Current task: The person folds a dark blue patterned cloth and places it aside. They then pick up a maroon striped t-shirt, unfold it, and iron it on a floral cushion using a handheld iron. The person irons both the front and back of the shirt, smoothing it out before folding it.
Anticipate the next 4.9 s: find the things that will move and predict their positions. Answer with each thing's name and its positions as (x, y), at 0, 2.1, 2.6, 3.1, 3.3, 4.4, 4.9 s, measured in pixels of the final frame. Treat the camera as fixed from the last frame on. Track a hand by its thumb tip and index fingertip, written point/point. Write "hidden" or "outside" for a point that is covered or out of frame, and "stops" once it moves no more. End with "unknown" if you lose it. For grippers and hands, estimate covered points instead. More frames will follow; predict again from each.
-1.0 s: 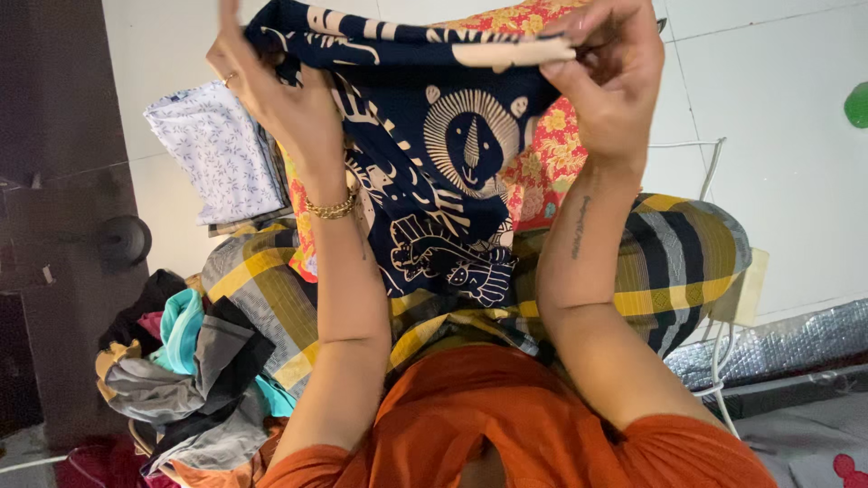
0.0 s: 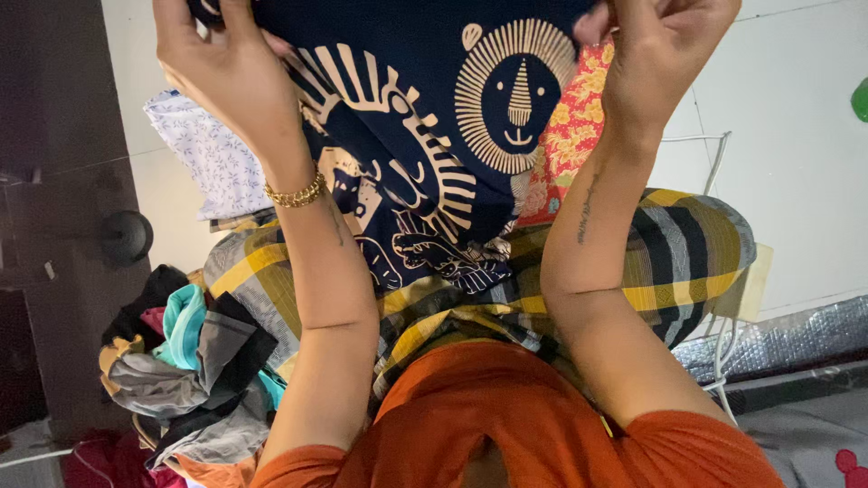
navy lion-print cloth: (427, 136) (426, 120) (435, 124) (427, 144) (436, 143) hidden (448, 82)
left hand: outside outside outside (307, 65)/(294, 53) (350, 56)/(358, 34) unknown

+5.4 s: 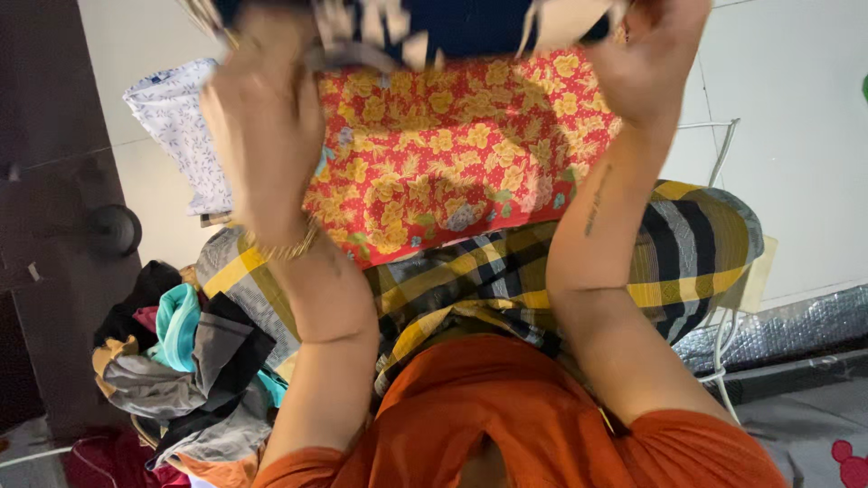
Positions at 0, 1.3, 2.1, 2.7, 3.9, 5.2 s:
navy lion-print cloth: (427, 30) (426, 120) (425, 112) stops
left hand: (296, 76)/(302, 63) (420, 19)/outside (449, 44)/(453, 17) (419, 43)/(420, 18) (317, 27)/(282, 34) (335, 32)/(311, 23)

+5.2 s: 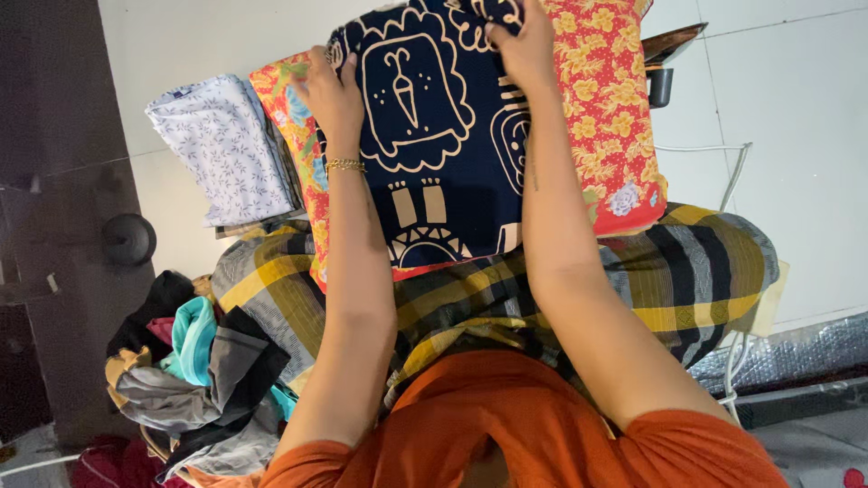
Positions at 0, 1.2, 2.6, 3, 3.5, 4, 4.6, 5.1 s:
navy lion-print cloth: (431, 133) (438, 160) (443, 166) (456, 154) (453, 158) (425, 47) (439, 110) (439, 102)
left hand: (351, 58)/(328, 49) (351, 111)/(352, 103) (368, 130)/(352, 105) (384, 87)/(373, 66) (388, 106)/(375, 80) (320, 62)/(317, 47) (365, 85)/(359, 83) (372, 59)/(386, 29)
right hand: (488, 27)/outside (526, 89)/(520, 105) (511, 113)/(519, 102) (524, 102)/(542, 94) (526, 124)/(542, 101) unknown

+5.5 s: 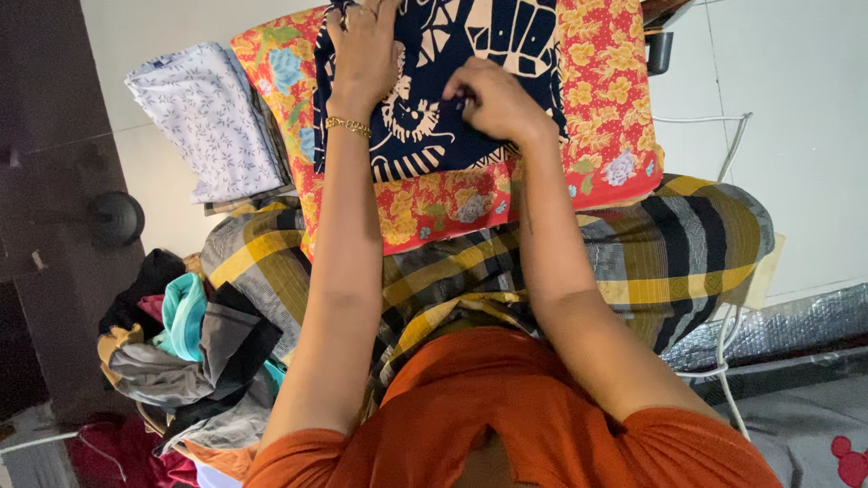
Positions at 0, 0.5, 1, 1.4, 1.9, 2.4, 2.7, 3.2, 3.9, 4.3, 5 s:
navy lion-print cloth: (438, 81) (443, 88) (438, 91) (437, 88) (446, 84) (441, 86) (439, 88) (429, 84) (352, 94) (348, 98) (282, 112)
left hand: (395, 42)/outside (339, 133)/(333, 119) (358, 34)/(327, 12) (331, 29)/(320, 27) (444, 52)/(420, 11) (407, 55)/(357, 25) (415, 61)/(365, 18) (400, 61)/(404, 29) (346, 85)/(330, 61) (344, 85)/(312, 78) (348, 98)/(339, 89)
right hand: (467, 112)/(454, 95) (499, 132)/(490, 126) (541, 17)/(553, 11) (553, 5)/(559, 4) (472, 39)/(488, 2) (498, 40)/(547, 5) (502, 63)/(557, 53) (500, 53)/outside (429, 27)/(412, 15) (381, 93)/(389, 45) (380, 92)/(392, 49)

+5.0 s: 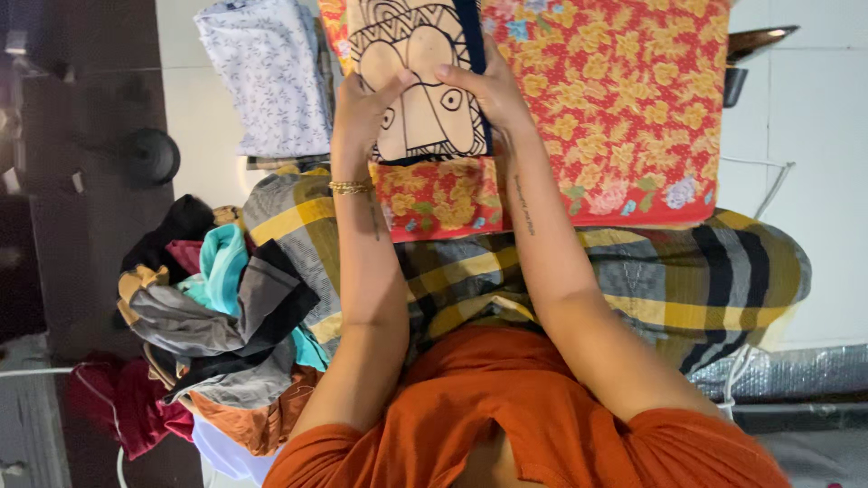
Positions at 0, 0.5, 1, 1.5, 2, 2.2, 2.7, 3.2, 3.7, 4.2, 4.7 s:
navy lion-print cloth: (418, 79) (261, 88) (254, 106) (244, 106) (284, 50) stops
maroon striped t-shirt: (184, 253) (184, 253) (184, 253) (184, 253) (184, 253) (184, 253) (184, 253) (206, 237) (225, 260) (189, 195) (317, 133)
turquoise garment: (220, 268) (220, 268) (220, 268) (220, 268) (220, 268) (220, 268) (220, 268) (240, 267) (235, 249) (222, 240) (222, 240)
left hand: (405, 73)/(394, 62) (246, 65)/(230, 47) (266, 101)/(225, 89) (289, 112)/(252, 100) (299, 127)/(267, 116) (300, 141)/(274, 131) (263, 195)/(241, 191) (292, 214)/(294, 213) (286, 208)/(277, 210) (240, 159)/(201, 158) (237, 98)/(252, 93)
right hand: (439, 73)/(456, 30) (317, 71)/(325, 14) (315, 81)/(341, 37) (298, 94)/(306, 66) (297, 115)/(299, 101) (300, 116)/(302, 110) (307, 143)/(310, 140) (285, 169)/(288, 165) (273, 201)/(271, 201) (270, 96)/(269, 99) outside

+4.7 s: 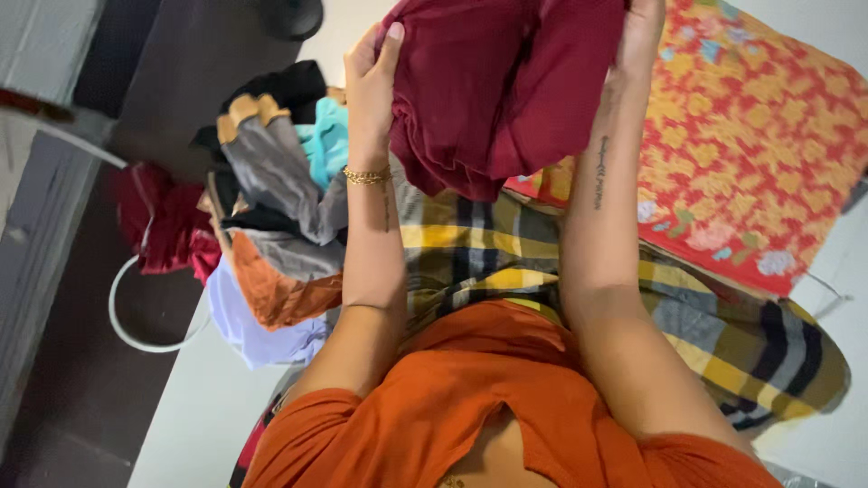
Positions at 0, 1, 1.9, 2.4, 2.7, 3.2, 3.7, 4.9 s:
maroon striped t-shirt: (502, 88) (685, 68) (707, 52) (757, 49) (760, 45) (776, 49) (786, 58) (858, 48)
left hand: (396, 25)/(407, 27) (601, 112)/(599, 69) (646, 86)/(659, 46) (619, 134)/(666, 42) (603, 95)/(660, 43) (597, 91)/(657, 46) (583, 65)/(617, 50) (579, 54)/(617, 24)
right hand: outside (637, 52)/(644, 44) (759, 76)/(755, 63) (741, 92)/(785, 68) (729, 72)/(762, 40) (726, 69)/(757, 35) (734, 79)/(735, 69) (688, 74)/(689, 63)

